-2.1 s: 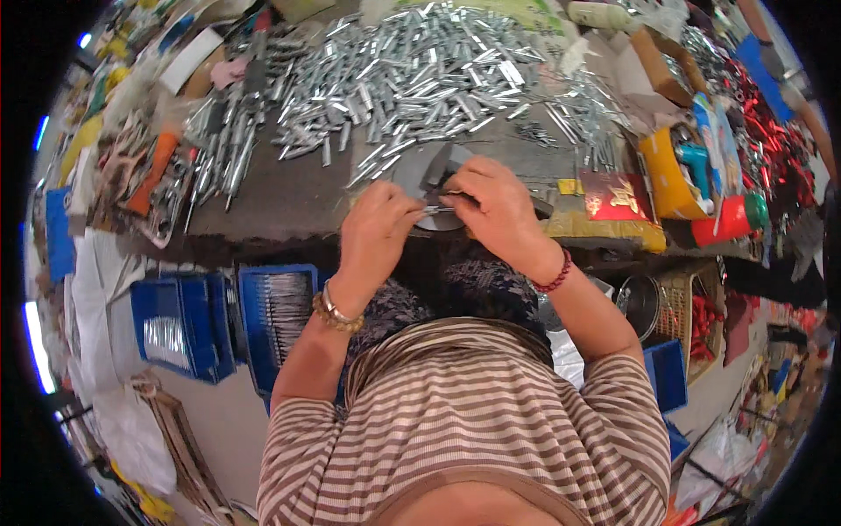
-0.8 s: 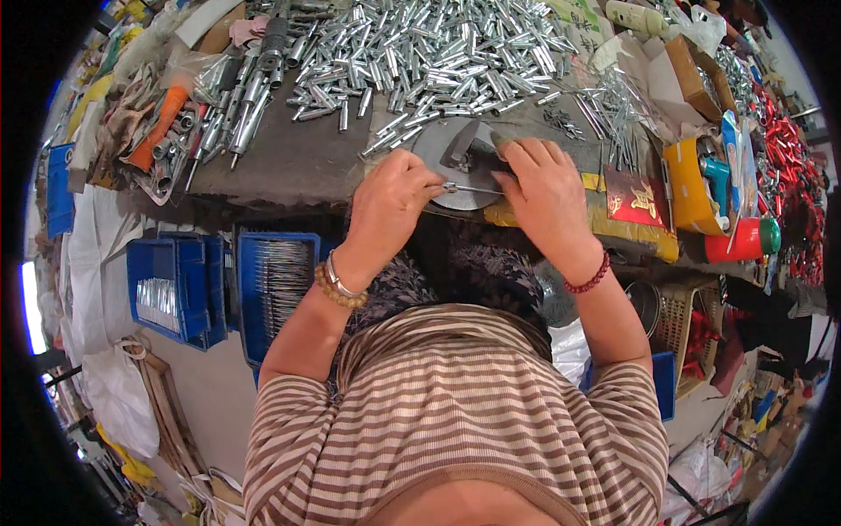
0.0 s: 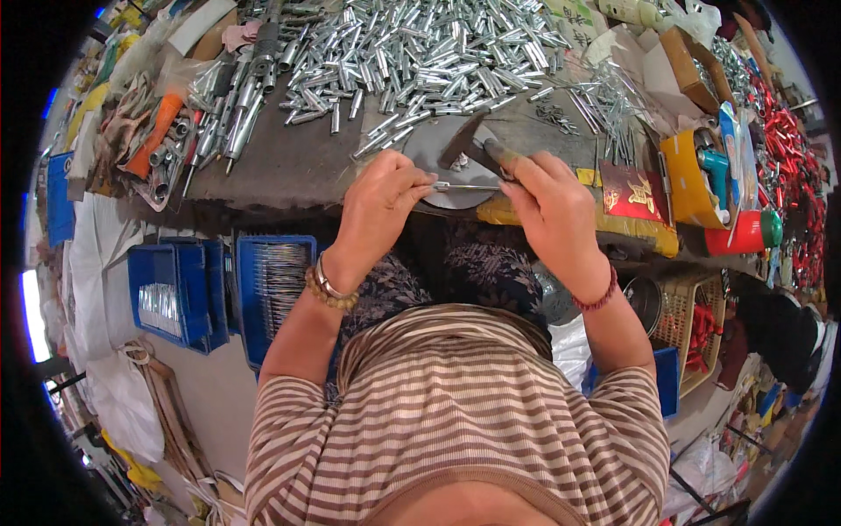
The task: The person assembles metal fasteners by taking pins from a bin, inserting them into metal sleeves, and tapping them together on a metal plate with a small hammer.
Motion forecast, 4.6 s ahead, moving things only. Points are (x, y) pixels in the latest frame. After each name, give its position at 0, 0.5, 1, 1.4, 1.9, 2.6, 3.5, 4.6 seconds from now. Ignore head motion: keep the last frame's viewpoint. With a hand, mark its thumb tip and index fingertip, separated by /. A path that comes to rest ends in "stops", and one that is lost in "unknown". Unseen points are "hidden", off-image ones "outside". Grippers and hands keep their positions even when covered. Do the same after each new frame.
metal sleeve and rod assembly: (452, 185) (445, 202) (427, 214) (314, 269) hidden hidden hidden hidden
left hand: (422, 190)/(425, 178) (419, 194)/(423, 174) (425, 216)/(398, 178) (309, 267)/(292, 259) (276, 300)/(267, 300) (305, 155)/(301, 143) (308, 114)/(298, 109) (316, 127)/(308, 123)
right hand: (511, 185)/(500, 166) (479, 243)/(484, 224) (445, 265)/(445, 242) (458, 253)/(452, 236) (447, 261)/(439, 244) (516, 175)/(533, 163) (532, 132)/(564, 124) (518, 144)/(530, 144)

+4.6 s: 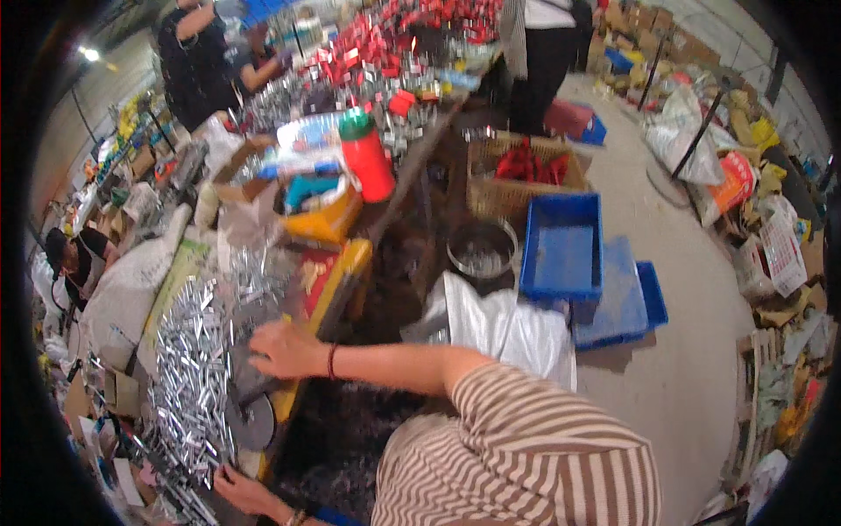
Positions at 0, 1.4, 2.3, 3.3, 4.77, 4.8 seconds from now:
silver metal sleeve: hidden (236, 463) (263, 443) (269, 445) stops
thin metal rod: hidden hidden (244, 406) (271, 422) (280, 419) (280, 419)
left hand: (224, 472)/(222, 474) (237, 474)/(235, 475) (266, 448)/(258, 446) (272, 450)/(263, 444) stops
right hand: (254, 368)/(260, 357) (284, 277)/(279, 258) (249, 411)/(242, 402) (281, 408)/(273, 407) (271, 312)/(267, 307) (272, 312)/(267, 307)

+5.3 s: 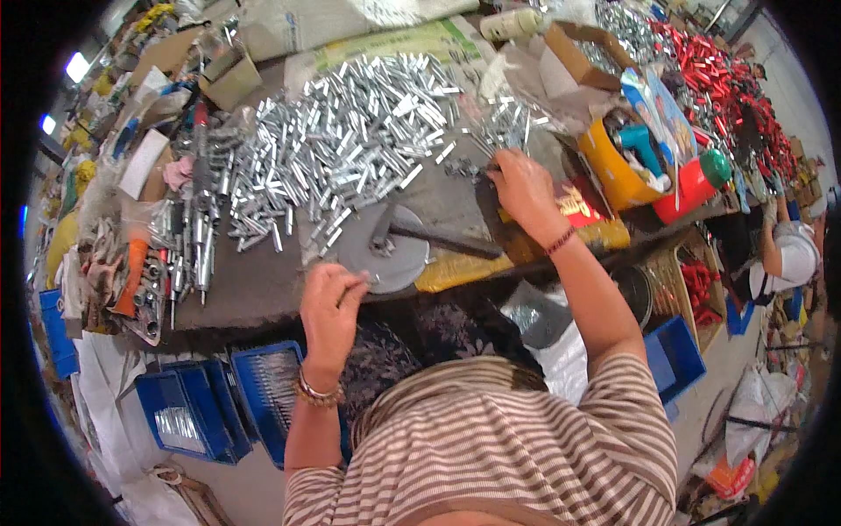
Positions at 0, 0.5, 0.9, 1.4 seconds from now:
right hand: (494, 176)/(499, 168) (485, 179)/(491, 172) (398, 257)/(391, 248) (389, 266)/(373, 247)

